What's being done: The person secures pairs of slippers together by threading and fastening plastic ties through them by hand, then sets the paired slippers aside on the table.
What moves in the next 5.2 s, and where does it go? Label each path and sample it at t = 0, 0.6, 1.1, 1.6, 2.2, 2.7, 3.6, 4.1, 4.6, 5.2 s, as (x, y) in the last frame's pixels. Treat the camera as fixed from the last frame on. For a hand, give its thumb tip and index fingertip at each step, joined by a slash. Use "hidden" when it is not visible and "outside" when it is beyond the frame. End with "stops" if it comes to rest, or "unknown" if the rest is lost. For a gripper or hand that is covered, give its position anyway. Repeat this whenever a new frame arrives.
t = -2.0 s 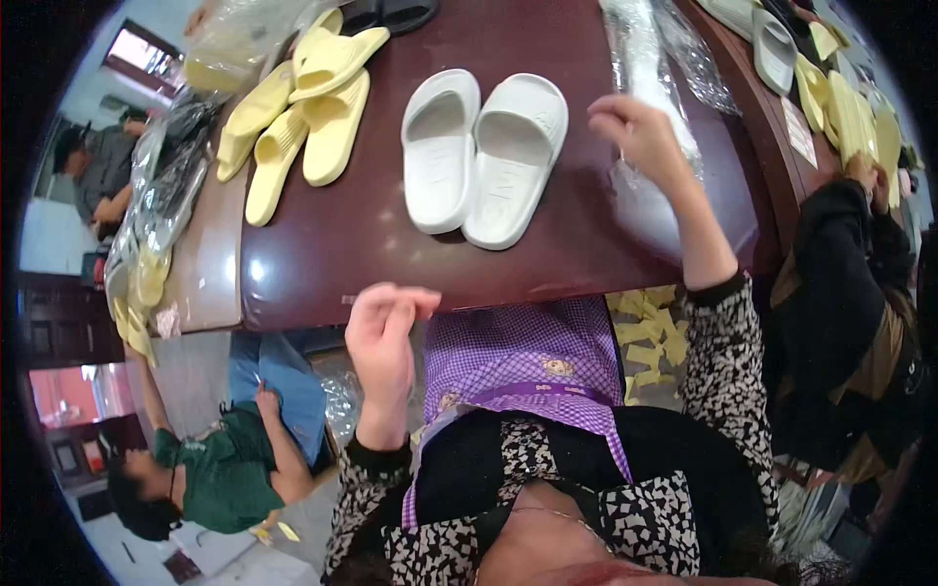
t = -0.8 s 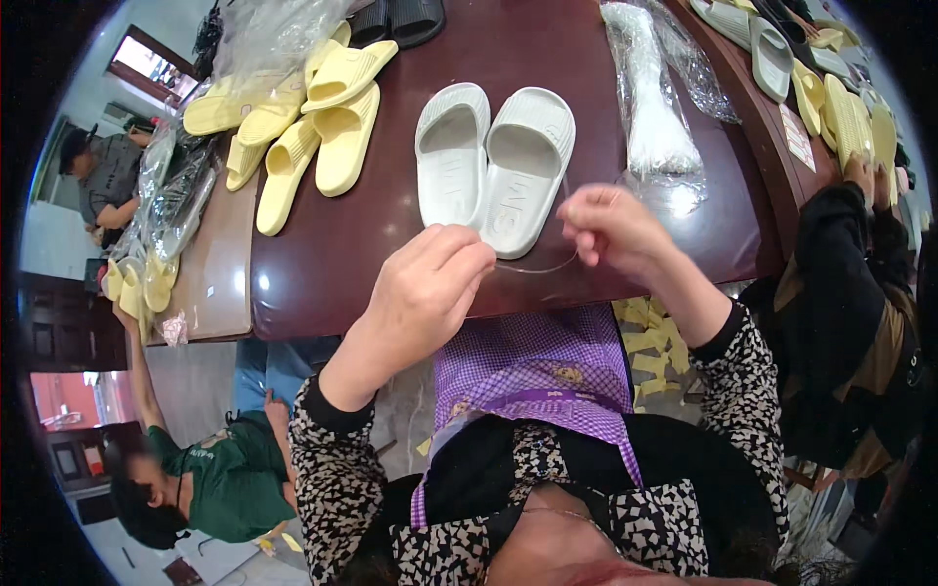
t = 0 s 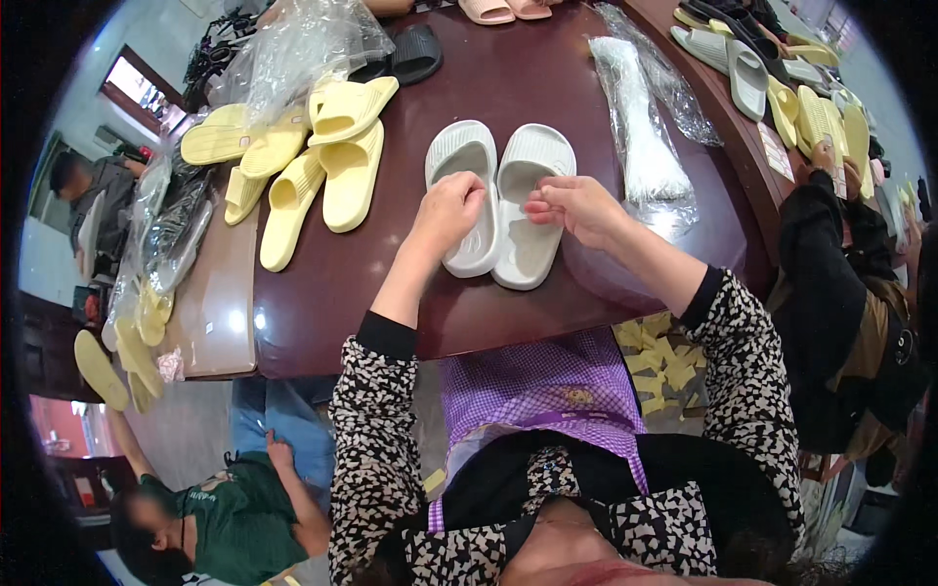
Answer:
pair of white slippers: (501, 199) (501, 199) (508, 211) (515, 214) (512, 219) (474, 259) (475, 286) stops
thin clear plastic tie: (510, 201) (516, 172) (566, 124) (545, 125) (461, 107) (427, 147) (448, 170) (450, 180) (452, 184) (451, 190)
left hand: (480, 193)/(479, 191) (480, 180)/(478, 179) (482, 194)/(481, 192) (484, 194)/(485, 191) (484, 196)/(483, 191) (427, 180)/(426, 167) (434, 183)/(439, 183) (442, 186)/(450, 187) (440, 188)/(450, 191) (439, 193)/(449, 195)
right hand: (542, 186)/(533, 190) (590, 147)/(589, 156) (570, 134)/(579, 136) (553, 112)/(554, 111) (476, 116)/(475, 117) (440, 157)/(436, 155) (463, 184)/(458, 183) stops

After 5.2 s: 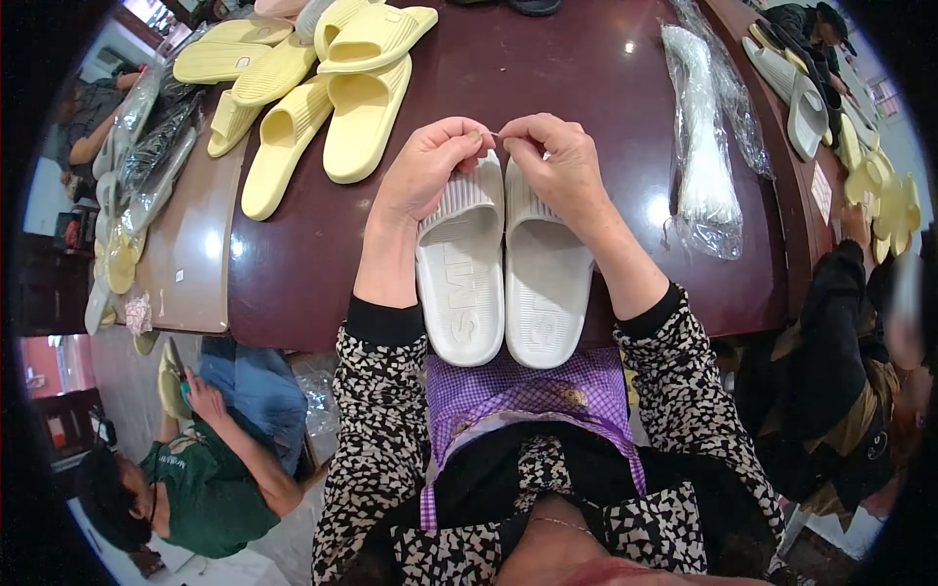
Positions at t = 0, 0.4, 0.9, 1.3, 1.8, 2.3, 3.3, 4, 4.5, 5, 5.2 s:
pair of white slippers: (504, 252) (504, 252) (505, 251) (505, 251) (499, 250) (505, 247) (577, 217) hidden hidden hidden hidden
pair of yellow slippers: (330, 130) (330, 130) (330, 130) (330, 130) (330, 130) (330, 130) (363, 111) (374, 108) (370, 119) (438, 187) (504, 165)
left hand: (478, 136)/(489, 140) (479, 135)/(485, 132) (479, 133)/(490, 135) (480, 139)/(491, 141) (484, 146)/(490, 144) (325, 115)/(307, 113) (367, 97)/(349, 102) (378, 85)/(357, 94) (360, 91)/(343, 102) (422, 153)/(403, 176) (485, 137)/(473, 156)
right hand: (515, 137)/(506, 133) (514, 138)/(509, 129) (514, 137)/(508, 130) (511, 140)/(506, 134) (507, 139)/(502, 134) (578, 259)/(573, 246) (601, 200)/(608, 199) (763, 196)/(761, 184) (675, 272)/(675, 265) (688, 264)/(688, 256) (708, 240)/(708, 234)

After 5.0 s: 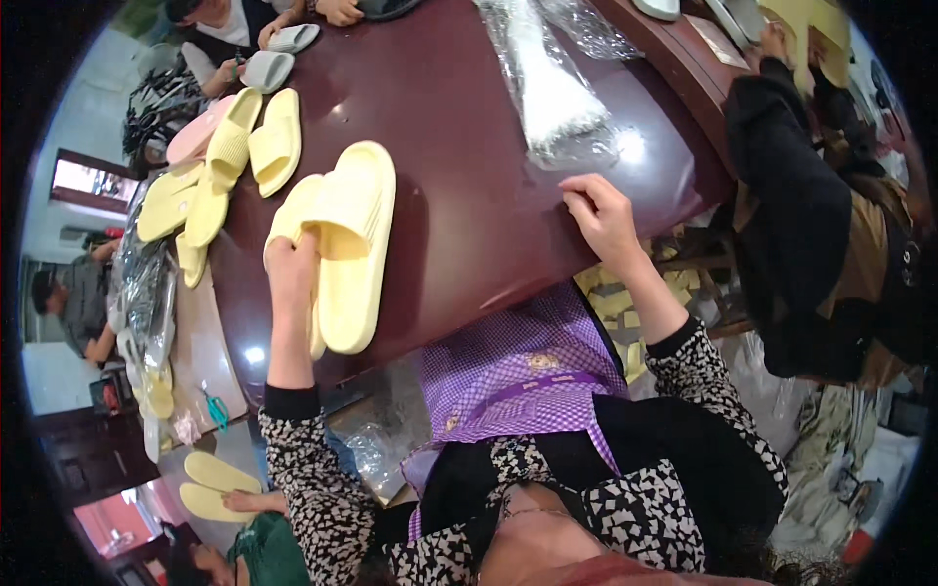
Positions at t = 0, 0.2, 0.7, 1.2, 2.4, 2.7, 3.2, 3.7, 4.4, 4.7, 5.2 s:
pair of yellow slippers: (331, 246) (366, 203) (383, 193) stops
thin clear plastic tie: hidden hidden hidden (577, 163) (526, 221) (470, 270) (353, 341) (370, 276) (433, 214) (430, 209) (432, 196)
left hand: (309, 227)/(309, 249) (342, 191)/(347, 208) (358, 225)/(355, 212) (423, 235)/(421, 222) (505, 266)/(512, 259) (416, 330)/(416, 324) (298, 354)/(295, 342) (306, 303)/(309, 288) (414, 236)/(421, 210) (426, 219)/(434, 192) (428, 223)/(442, 204)
right hand: (572, 192)/(568, 184) (581, 158)/(579, 152) (554, 139)/(563, 141) (591, 170)/(596, 174) (535, 103)/(530, 81) (538, 100)/(530, 79) (496, 129)/(483, 114) (410, 275)/(391, 258) (400, 162)/(407, 170) (401, 134)/(409, 148) (409, 124)/(415, 140)

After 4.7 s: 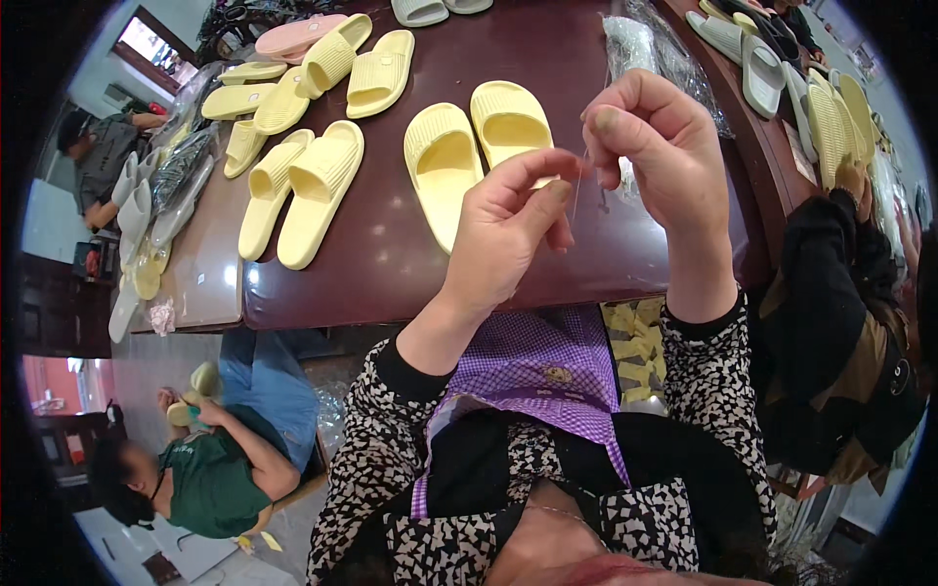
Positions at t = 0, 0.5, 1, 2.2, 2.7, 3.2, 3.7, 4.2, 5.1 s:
pair of yellow slippers: (481, 155) (481, 155) (481, 155) (481, 155) (499, 167) (497, 174) (504, 186) (487, 196) (490, 219)
thin clear plastic tie: (579, 179) (587, 168) (560, 167) (507, 153) (534, 85) (497, 55) (437, 105) (430, 101) (439, 114)
left hand: (563, 187)/(574, 170) (569, 191)/(581, 181) (525, 250)/(527, 237) (494, 155)/(488, 158) (500, 164)/(496, 165) (497, 168)/(491, 166) (492, 171)/(490, 168) (427, 137)/(425, 124) (428, 130)/(435, 129)
right hand: (600, 107)/(594, 121) (607, 104)/(599, 119) (571, 193)/(581, 203) (525, 138)/(530, 151) (546, 80)/(564, 95) (509, 59)/(514, 62) (455, 111)/(460, 112) (445, 109)/(445, 112) (453, 120)/(448, 120)

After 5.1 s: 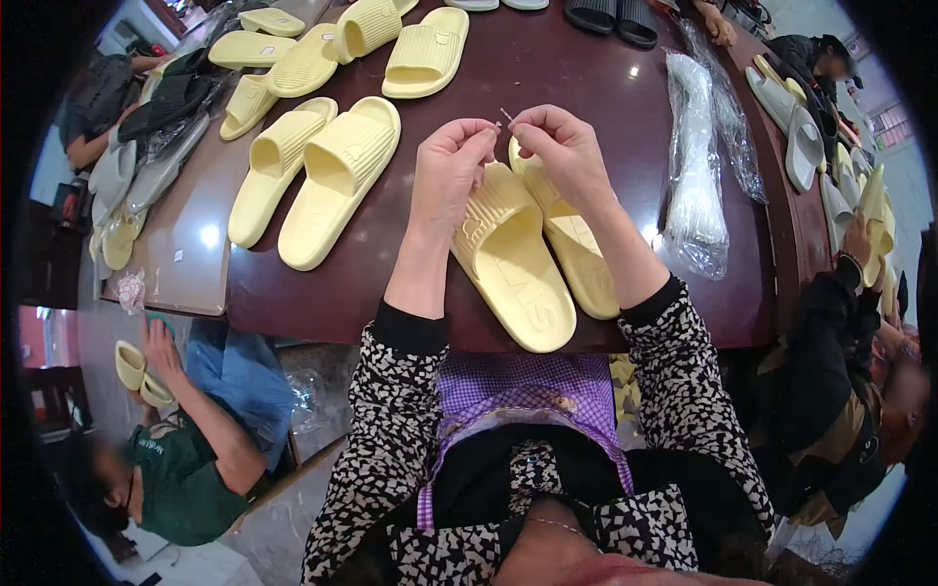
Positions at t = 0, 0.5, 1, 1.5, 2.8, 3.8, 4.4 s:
pair of yellow slippers: (545, 240) (546, 244) (545, 245) (545, 246) (518, 210) hidden hidden
pair of yellow slippers: (314, 176) (314, 176) (314, 176) (314, 176) (311, 168) (484, 155) (484, 155)
thin clear plastic tie: (504, 119) (501, 133) (499, 136) (503, 144) (458, 147) hidden hidden
left hand: (491, 133)/(496, 133) (489, 135)/(491, 134) (492, 137)/(492, 135) (497, 146)/(494, 142) (306, 159)/(289, 162) (484, 153)/(476, 144) (552, 206)/(555, 189)
right hand: (519, 129)/(511, 127) (517, 144)/(512, 140) (516, 148)/(510, 146) (516, 149)/(513, 146) (522, 191)/(528, 195) (643, 216)/(645, 215) (648, 220)/(650, 227)

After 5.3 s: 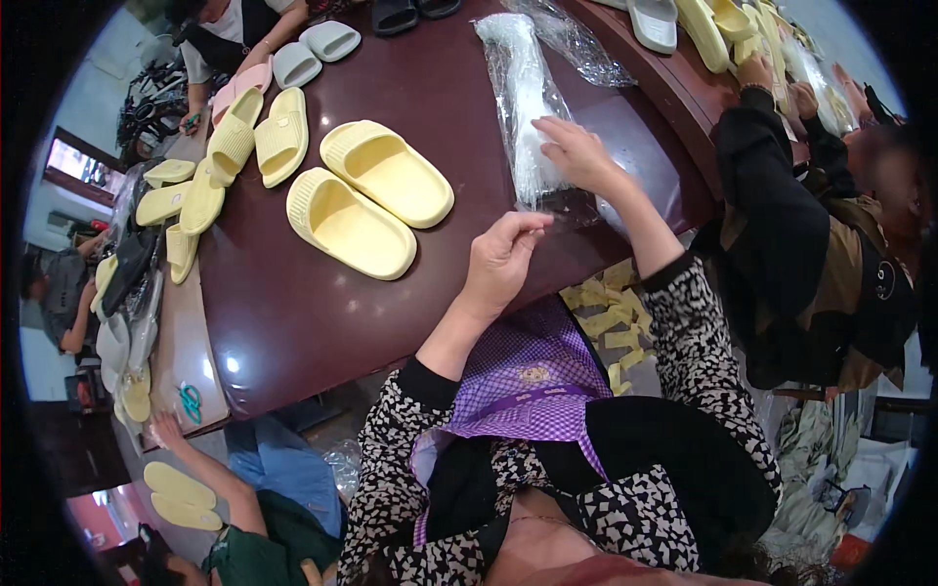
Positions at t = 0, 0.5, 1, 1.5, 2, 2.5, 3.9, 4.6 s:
pair of yellow slippers: (369, 198) (369, 198) (369, 198) (369, 198) (369, 198) (369, 198) (369, 198) (384, 233)
thin clear plastic tie: (548, 214) (505, 277) (424, 409) (342, 345) (377, 243) (469, 211) (348, 122) (357, 130)
left hand: (537, 232)/(539, 226) (475, 351)/(475, 345) (347, 442)/(340, 434) (276, 379)/(267, 367) (386, 280)/(398, 257) (422, 293)/(417, 282) (363, 225)/(362, 232) (358, 239)/(356, 236)
right hand: (544, 143)/(538, 123) (535, 130)/(529, 110) (529, 119)/(524, 100) (389, 329)/(366, 313) (344, 194)/(334, 197) (467, 136)/(465, 139) (387, 114)/(392, 107) (393, 130)/(401, 124)

